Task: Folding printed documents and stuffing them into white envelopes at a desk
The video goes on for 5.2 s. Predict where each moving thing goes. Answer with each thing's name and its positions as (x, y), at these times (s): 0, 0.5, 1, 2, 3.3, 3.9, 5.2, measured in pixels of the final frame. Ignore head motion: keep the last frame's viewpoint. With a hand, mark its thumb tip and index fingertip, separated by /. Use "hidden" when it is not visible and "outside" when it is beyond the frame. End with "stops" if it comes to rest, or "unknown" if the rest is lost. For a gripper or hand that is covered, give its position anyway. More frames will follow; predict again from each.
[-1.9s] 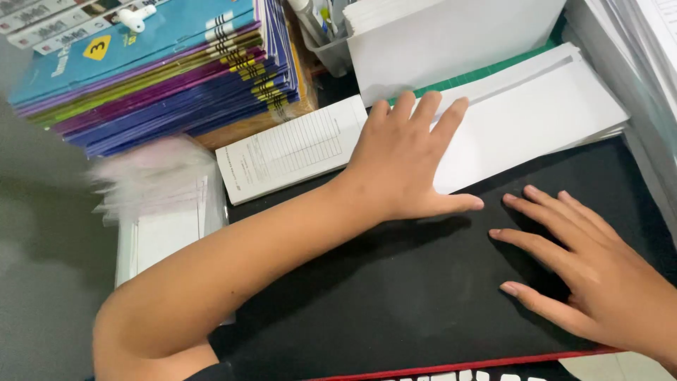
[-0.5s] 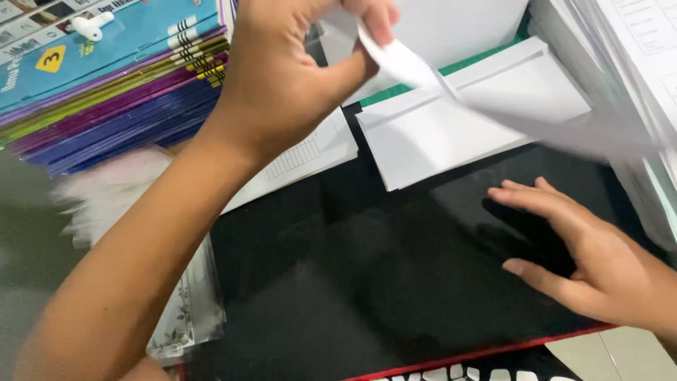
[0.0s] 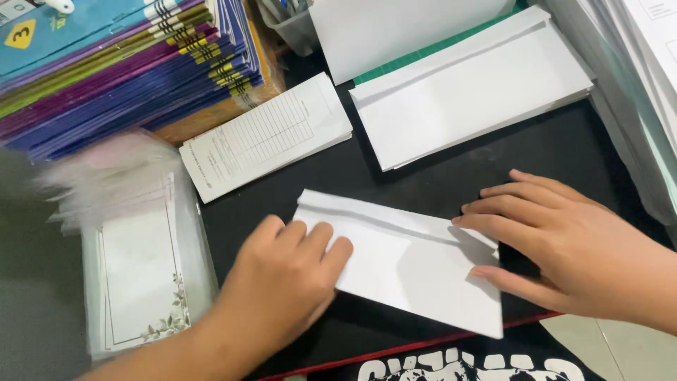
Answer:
white envelope: (397, 259) (407, 274) (399, 251) (395, 247) (401, 248) (410, 271) (391, 284)
folded printed form: (267, 135) (267, 135) (267, 135) (275, 130) (294, 142) (394, 222) (369, 173)
left hand: (316, 268)/(323, 263) (350, 248)/(352, 214) (310, 221)/(346, 207) (242, 169)/(254, 176) (236, 143)/(242, 135) (325, 246)/(330, 183) (352, 272)/(372, 258)
right hand: (479, 282)/(457, 224) (450, 248)/(443, 226) (458, 235)/(421, 222) (408, 267)/(411, 212) (419, 244)/(414, 203) (457, 191)/(459, 177) (437, 183)/(428, 148)

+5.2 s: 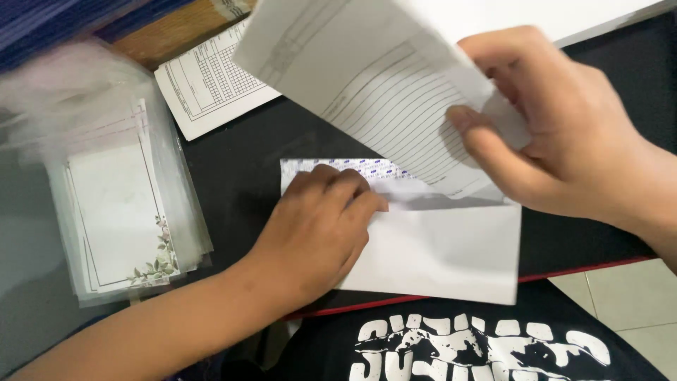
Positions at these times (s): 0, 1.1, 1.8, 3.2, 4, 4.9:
white envelope: (402, 235) (316, 241) (307, 229) (347, 185) (363, 150) (392, 153)
folded printed form: (386, 101) (372, 153) hidden (349, 199) hidden hidden
left hand: (357, 220)/(381, 206) (289, 188)/(305, 188) (303, 198)/(294, 203) (276, 213)/(289, 204) (261, 199)/(101, 99) (226, 169)/(235, 166)
right hand: (472, 116)/(468, 67) (439, 168)/(419, 110) (414, 229)/(372, 189) (430, 208)/(413, 188) (500, 109)/(497, 94) (512, 79)/(516, 0)

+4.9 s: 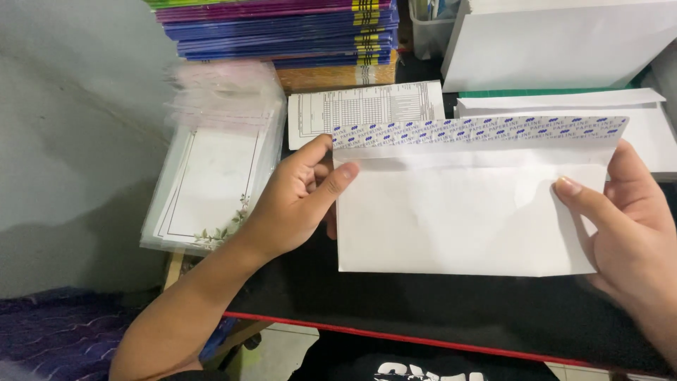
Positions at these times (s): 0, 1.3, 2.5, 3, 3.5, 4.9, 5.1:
white envelope: (471, 201) (467, 240) (421, 241) (420, 243) (445, 246) (573, 114) (573, 129)
left hand: (355, 169)/(355, 171) (367, 208)/(373, 206) (404, 278)/(407, 206) (401, 280)/(417, 217) (402, 294)/(416, 202) (525, 171)/(562, 41) (558, 174)/(572, 75)
right hand: (562, 183)/(572, 136) (581, 210)/(559, 196) (442, 298)/(407, 237) (439, 296)/(407, 236) (440, 298)/(438, 211) (470, 311)/(465, 292) (466, 298)/(459, 282)

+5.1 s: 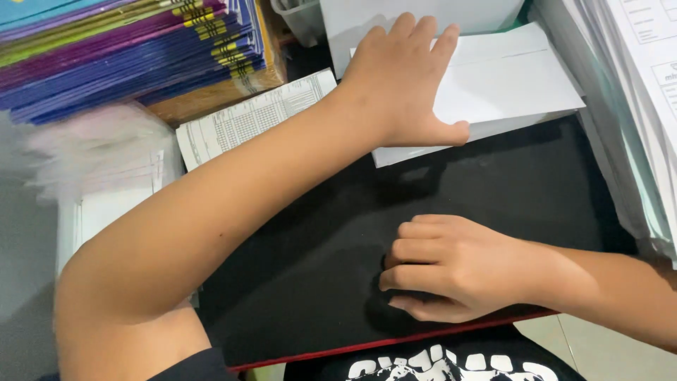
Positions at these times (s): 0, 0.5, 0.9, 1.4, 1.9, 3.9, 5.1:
white envelope: hidden hidden hidden hidden hidden (399, 81) (357, 258)
left hand: (466, 135)/(452, 28) (449, 165)/(456, 39) (397, 171)/(445, 55) (393, 110)/(483, 63) (425, 178)/(466, 23) (316, 118)/(328, 134) (292, 238)/(290, 247)
right hand: (391, 301)/(383, 285) (389, 290)/(382, 275) (388, 288)/(383, 276) (384, 287)/(380, 275) (384, 285)/(380, 273) (405, 288)/(397, 276) (364, 239)/(353, 221)

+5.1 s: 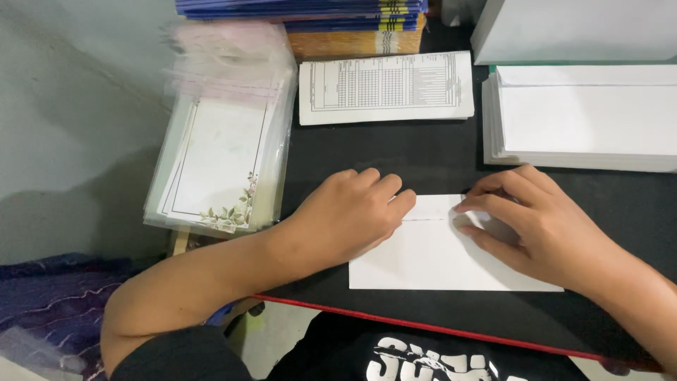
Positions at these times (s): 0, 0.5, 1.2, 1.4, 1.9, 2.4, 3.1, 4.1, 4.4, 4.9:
white envelope: (450, 243) (465, 262) (469, 261) (470, 265) (475, 266) (472, 257) (460, 257) (464, 266) stops
folded printed form: (385, 88) (385, 88) (385, 88) (385, 88) (385, 88) (385, 88) (385, 88) (389, 83) (387, 83) (451, 94)
left hand: (385, 204)/(385, 212) (384, 199)/(405, 198) (424, 250)/(409, 206) (438, 266)/(412, 211) (444, 287)/(403, 218) (437, 285)/(408, 216) (400, 191)/(382, 163) (374, 157)/(367, 114) (354, 132)/(362, 113) (395, 144)/(396, 131)
right hand: (464, 228)/(458, 208) (482, 215)/(469, 201) (470, 231)/(477, 223) (469, 245)/(486, 234) (456, 258)/(468, 224) (462, 250)/(466, 218) (477, 237)/(466, 219) (475, 249)/(460, 230) (477, 247)/(462, 232) (478, 243)/(465, 216)

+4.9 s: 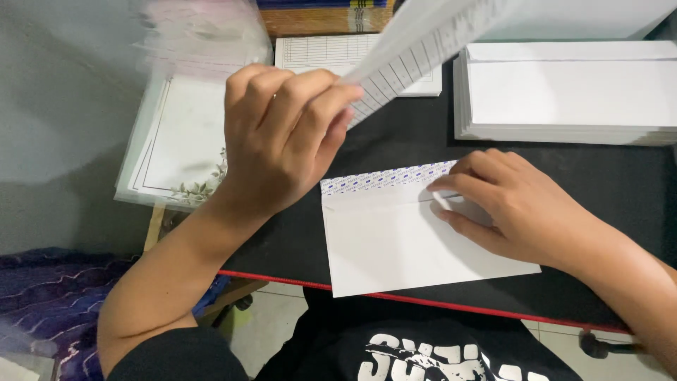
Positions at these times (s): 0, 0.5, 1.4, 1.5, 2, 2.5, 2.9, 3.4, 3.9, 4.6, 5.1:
white envelope: (428, 228) (425, 228) (430, 234) (431, 235) (433, 237) (426, 240) (410, 239) (412, 237) (427, 242) (423, 238) (429, 225)
folded printed form: (407, 58) (451, 121) (459, 184) (450, 190) (449, 195) (443, 192) (429, 189) (420, 199) (428, 202) (443, 192) (449, 125)
left hand: (351, 104)/(352, 91) (379, 153)/(371, 101) (418, 262)/(407, 228) (418, 270)/(412, 233) (406, 241)/(405, 213) (397, 229)/(404, 193) (383, 188)/(374, 201) (381, 186)/(381, 201) (373, 177)/(381, 195) (395, 201)/(389, 224) (405, 254)/(414, 195)
right hand: (445, 213)/(432, 187) (508, 150)/(510, 124) (473, 173)/(483, 151) (468, 175)/(475, 151) (458, 183)/(460, 150) (447, 214)/(453, 151) (443, 241)/(444, 157) (447, 235)/(445, 150) (452, 224)/(451, 152) (473, 184)/(478, 171) (507, 154)/(509, 100)

